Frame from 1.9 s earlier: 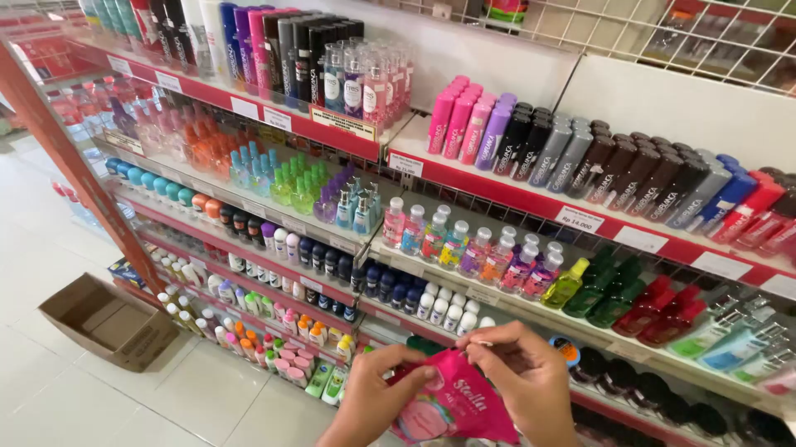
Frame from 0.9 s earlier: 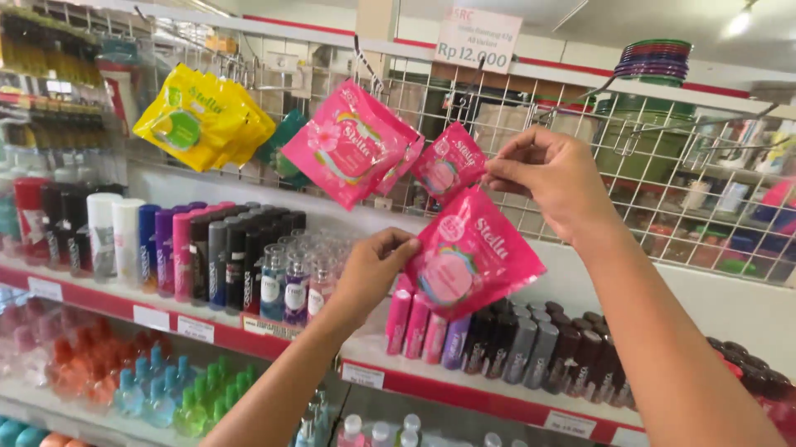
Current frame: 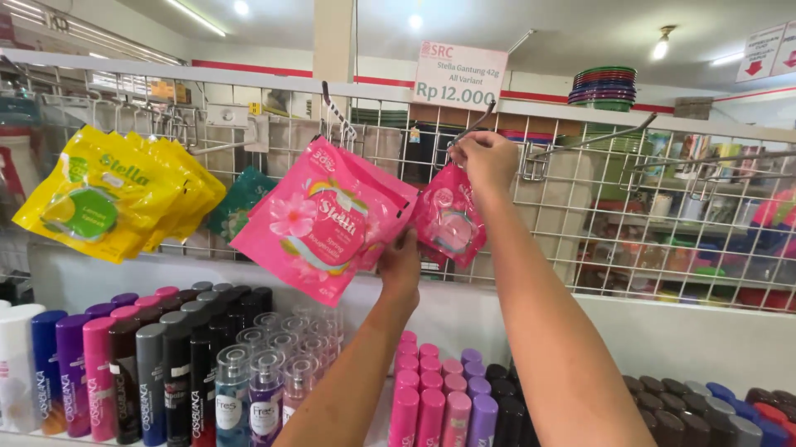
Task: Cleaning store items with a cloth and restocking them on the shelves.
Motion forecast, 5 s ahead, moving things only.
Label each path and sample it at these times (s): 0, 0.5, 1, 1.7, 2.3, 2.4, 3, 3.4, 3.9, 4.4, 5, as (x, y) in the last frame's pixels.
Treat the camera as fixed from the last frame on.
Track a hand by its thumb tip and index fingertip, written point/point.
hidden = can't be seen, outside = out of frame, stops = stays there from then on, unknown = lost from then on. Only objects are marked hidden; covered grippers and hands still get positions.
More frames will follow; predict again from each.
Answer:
pink Stella air freshener pouch: (453, 216) (447, 212) (444, 212) (471, 179) hidden hidden hidden hidden hidden hidden hidden
left hand: (412, 231)/(411, 223) (397, 223)/(398, 218) (394, 216)/(394, 209) (436, 254)/(437, 246) outside outside unknown
right hand: (464, 138)/(464, 136) (499, 213)/(521, 210) (446, 260)/(447, 261) (504, 267)/(497, 251) outside outside unknown

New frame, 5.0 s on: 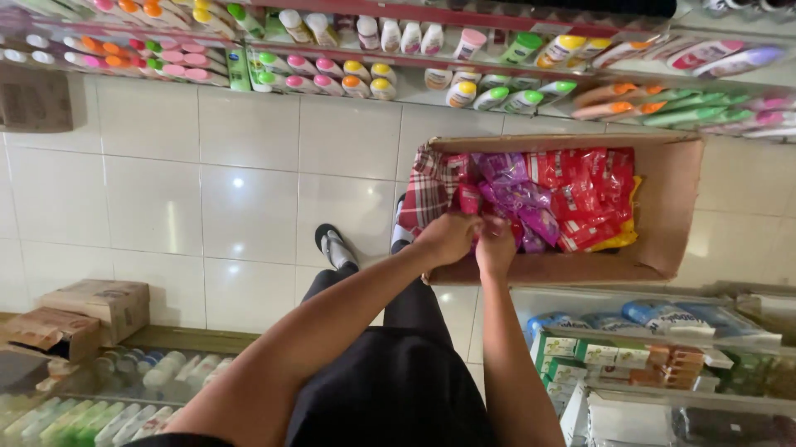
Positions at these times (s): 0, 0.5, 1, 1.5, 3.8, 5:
pink Stella air freshener pouch: hidden hidden (475, 227) (352, 233) hidden outside
red plaid cloth: (429, 189) (429, 189) (429, 189) (429, 189) outside (167, 120)
left hand: (477, 234)/(482, 226) (487, 221)/(489, 215) (455, 210)/(453, 204) (324, 244)/(342, 238) unknown
right hand: (483, 223)/(484, 213) (498, 223)/(500, 224) (483, 267)/(487, 243) (392, 256)/(381, 255) outside (69, 102)/(60, 49)

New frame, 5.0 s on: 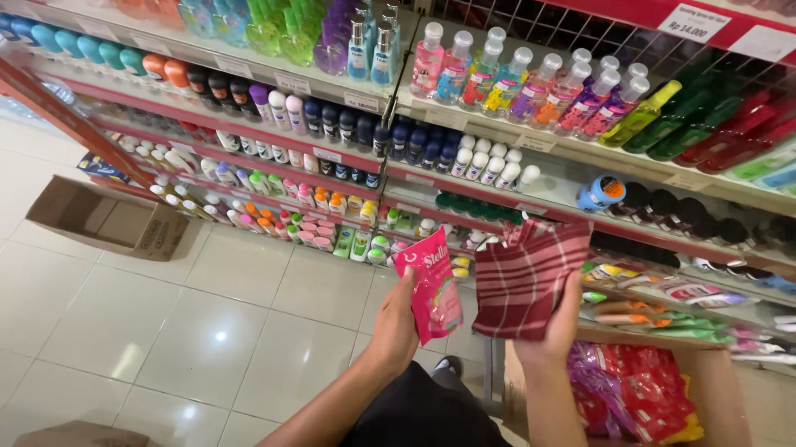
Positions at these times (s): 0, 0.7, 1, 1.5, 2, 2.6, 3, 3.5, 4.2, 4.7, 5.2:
pink Stella air freshener pouch: (432, 286) (452, 314) (444, 308) (465, 285) (507, 269) (537, 308) (558, 286) hidden hidden (556, 298) (525, 282)
red plaid cloth: (527, 281) (481, 266) (462, 258) (494, 293) (524, 279) (570, 273) (578, 281) (587, 280) (585, 274) (597, 282) (552, 296)
left hand: (409, 275)/(440, 277) (432, 299)/(465, 323) (423, 297)/(458, 294) (444, 285)/(485, 291) (522, 293)/(517, 263) (514, 295)/(540, 314) (526, 272)/(550, 263) (551, 283)/(569, 265) (537, 287)/(558, 274) (526, 280)/(545, 270) (493, 264)/(514, 251)
right hand: (560, 272)/(528, 246) (493, 274)/(483, 251) (478, 271)/(472, 241) (519, 309)/(517, 285) (535, 300)/(534, 254) (567, 292)/(561, 264) (585, 292)/(585, 263) (611, 291)/(616, 250) (586, 311)/(596, 270) (609, 282)/(618, 247) (585, 286)/(568, 274)

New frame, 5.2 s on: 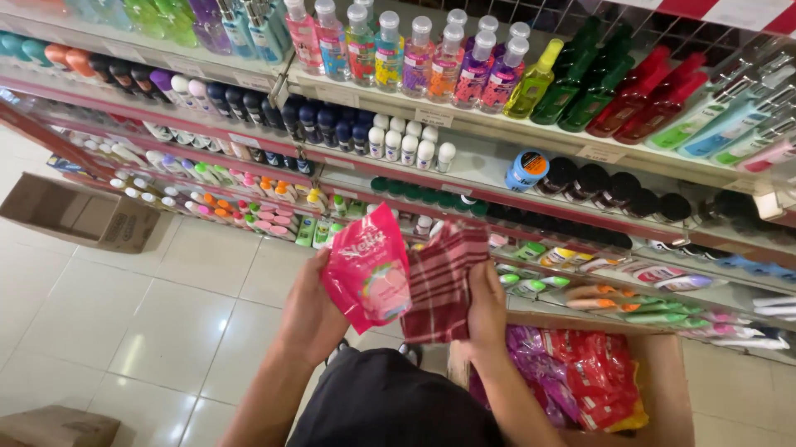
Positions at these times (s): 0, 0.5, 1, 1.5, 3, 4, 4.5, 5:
pink Stella air freshener pouch: (368, 269) (387, 312) (376, 285) (365, 288) (421, 293) (417, 273) (393, 285) (309, 278)
red plaid cloth: (444, 283) (418, 382) (361, 393) (411, 340) (439, 209) (425, 201) (382, 229) (306, 264)
left hand: (326, 251)/(360, 236) (334, 268)/(369, 242) (328, 254)/(355, 226) (315, 260)/(347, 233) (412, 295)/(426, 250) (386, 289)/(405, 235) (358, 281)/(390, 251) (299, 268)/(334, 239)
right hand: (471, 272)/(459, 259) (444, 273)/(426, 259) (390, 418)/(349, 371) (425, 296)/(414, 295) (449, 273)/(442, 213) (436, 283)/(426, 215) (437, 240)/(417, 257) (298, 305)/(317, 228)

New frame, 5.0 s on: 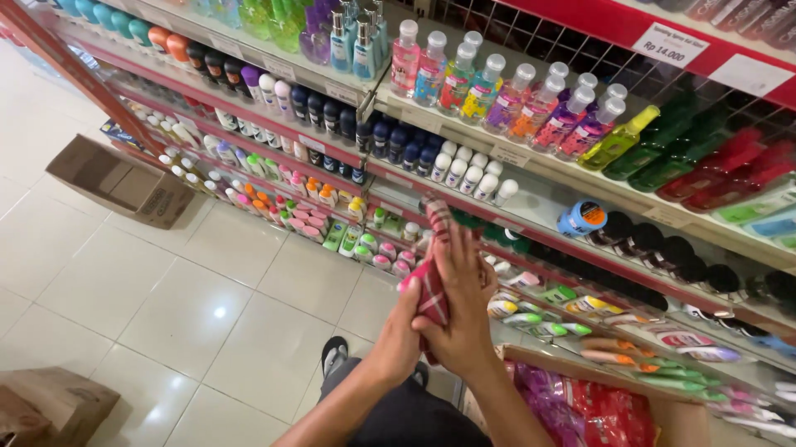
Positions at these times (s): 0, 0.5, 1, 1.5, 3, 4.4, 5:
pink Stella air freshener pouch: (408, 286) (319, 215) (280, 189) (325, 191) (518, 230) (525, 241) (590, 137)
red plaid cloth: (434, 276) (421, 281) (352, 276) (374, 280) hidden hidden hidden
left hand: (405, 275)/(434, 253) (295, 206)/(342, 196) (342, 223)/(342, 204) (371, 231)/(370, 211) (491, 290)/(488, 228) (496, 203)/(490, 196) (479, 144)/(475, 137)
right hand: (423, 313)/(449, 243) (424, 283)/(442, 257) (353, 283)/(357, 239) (380, 293)/(380, 245) (478, 270)/(505, 231) (494, 212)/(499, 194) (607, 63)/(613, 37)

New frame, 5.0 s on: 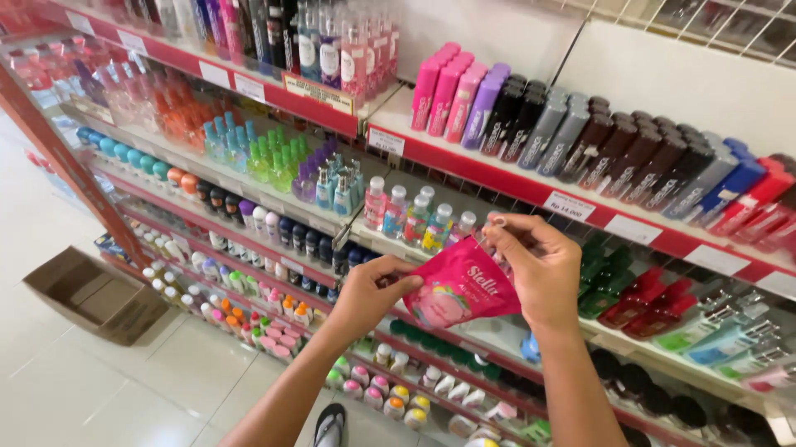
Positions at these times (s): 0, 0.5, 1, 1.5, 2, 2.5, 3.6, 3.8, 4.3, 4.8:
pink Stella air freshener pouch: (460, 287) (486, 1) outside outside outside outside outside outside hidden hidden
left hand: (418, 283)/(417, 277) (425, 48)/(430, 38) outside outside outside outside (462, 1)/outside (471, 144)/(485, 137) outside outside
right hand: (490, 234)/(492, 219) outside outside outside outside outside (438, 30)/(454, 13) (404, 201)/(445, 154) outside outside

